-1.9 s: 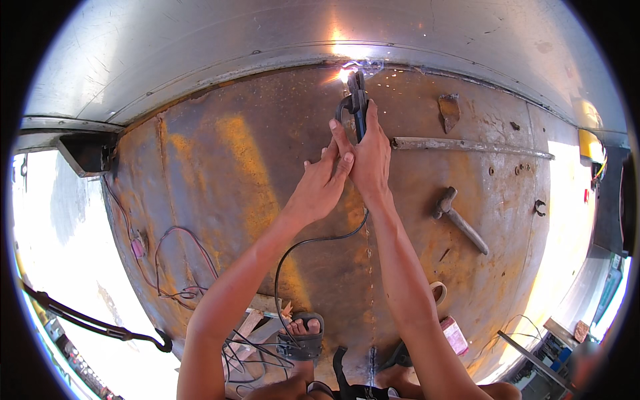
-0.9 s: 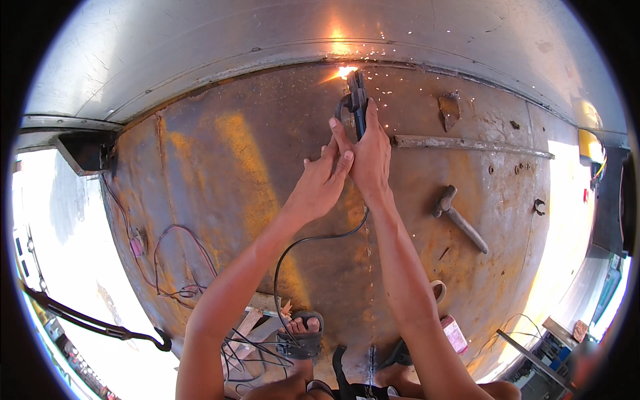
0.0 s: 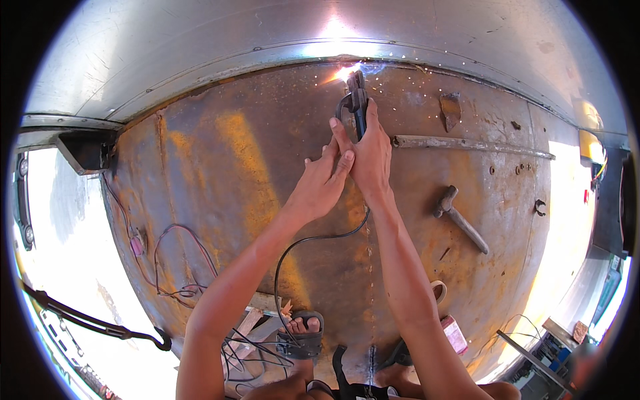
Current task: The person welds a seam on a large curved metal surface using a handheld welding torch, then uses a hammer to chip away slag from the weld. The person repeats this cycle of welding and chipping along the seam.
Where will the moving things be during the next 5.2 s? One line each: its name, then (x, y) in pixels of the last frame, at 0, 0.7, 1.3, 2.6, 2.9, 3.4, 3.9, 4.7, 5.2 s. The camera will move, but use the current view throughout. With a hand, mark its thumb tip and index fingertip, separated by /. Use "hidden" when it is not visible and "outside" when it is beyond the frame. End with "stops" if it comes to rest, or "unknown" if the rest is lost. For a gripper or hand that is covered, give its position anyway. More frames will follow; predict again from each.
black welding electrode holder: (359, 107) (360, 110) (359, 109) (354, 201) (305, 204) (322, 201) (283, 212) (258, 207) (258, 208)
gray metal hammer: (462, 222) (462, 222) (462, 222) (462, 222) (456, 218) (452, 224) (430, 153) (372, 116) (388, 110)
left hand: (349, 152)/(336, 133) (349, 157)/(338, 137) (351, 152)/(338, 131) (350, 227)/(358, 226) (305, 231)/(318, 225) (324, 232)/(323, 224) (289, 240)/(289, 241) (272, 239)/(272, 239) (272, 242)/(274, 234)
right hand: (334, 122)/(372, 104) (334, 125)/(373, 108) (334, 123)/(376, 107) (412, 222)/(431, 189) (463, 238)/(473, 223) (448, 251)/(453, 249) (437, 158)/(418, 170) (366, 121)/(368, 143) (376, 119)/(382, 139)

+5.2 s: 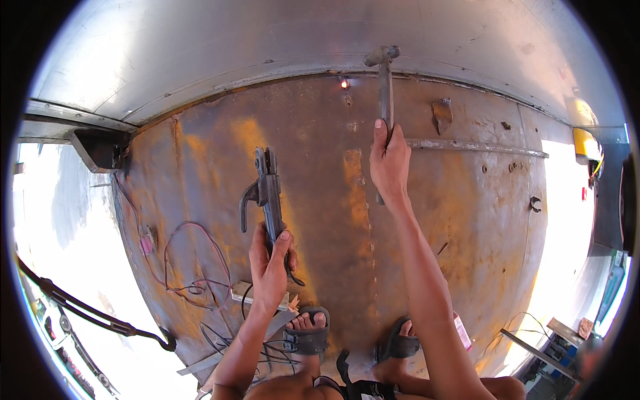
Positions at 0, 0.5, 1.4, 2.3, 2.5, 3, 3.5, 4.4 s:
right hand: (375, 123)/(381, 141) (382, 122)/(398, 130) (372, 117)/(388, 125) (374, 118)/(381, 138) (372, 116)/(375, 136) (368, 117)/(375, 138) (371, 113)/(380, 132) (383, 122)/(395, 138)

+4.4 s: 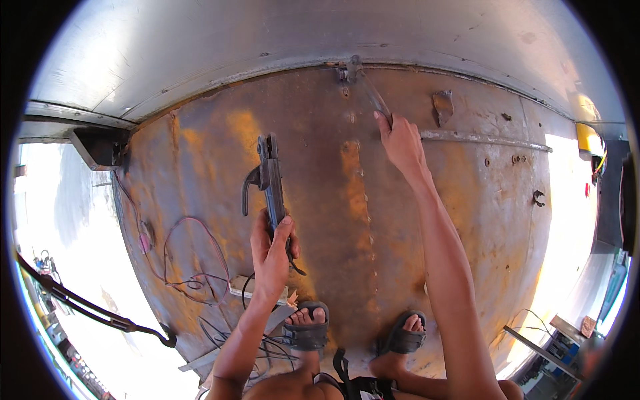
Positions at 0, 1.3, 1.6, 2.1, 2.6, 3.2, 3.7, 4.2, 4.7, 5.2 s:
black welding electrode holder: (272, 187) (357, 159) (373, 129) (318, 172) (290, 181) (290, 180) (283, 181) (290, 188) (302, 190) (358, 183)
gray metal hammer: (382, 110) (448, 192) (448, 192) (447, 188) (398, 164) (373, 111) (375, 107) (376, 133) (402, 161) (432, 202)
left hand: (285, 217)/(286, 212) (361, 190)/(354, 176) (366, 159)/(359, 144) (340, 182)/(331, 173) (309, 193)/(301, 178) (310, 193)/(302, 177) (305, 196)/(296, 180) (310, 200)/(300, 183) (324, 206)/(313, 188) (374, 198)/(358, 206)
right hand: (380, 113)/(393, 130) (405, 187)/(392, 181) (378, 151)/(365, 148) (444, 194)/(460, 182) (403, 172)/(400, 187) (377, 105)/(382, 125) (372, 105)/(384, 126) (375, 133)/(385, 149) (398, 164)/(405, 175) (433, 213)/(444, 205)

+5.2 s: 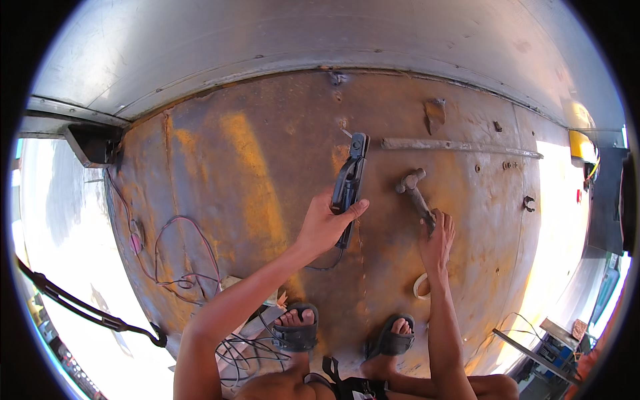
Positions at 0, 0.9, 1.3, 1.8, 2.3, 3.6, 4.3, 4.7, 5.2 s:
black welding electrode holder: (350, 187) (357, 110) (354, 109) (353, 109) (353, 110) (363, 110) (352, 110) (352, 111) (368, 115)
left hand: (366, 202)/(350, 210) (365, 174)/(348, 149) (361, 172)/(346, 150) (359, 172)/(349, 149) (359, 172)/(345, 150) (364, 175)/(350, 149) (359, 171)/(346, 147) unknown
right hand: (424, 217)/(435, 210) (358, 133)/(370, 113) (354, 131)/(366, 110) (353, 132)/(365, 111) (354, 132)/(365, 111) (360, 129)/(371, 115) (351, 129)/(363, 113) (352, 128)/(363, 114) (366, 131)/(365, 129)

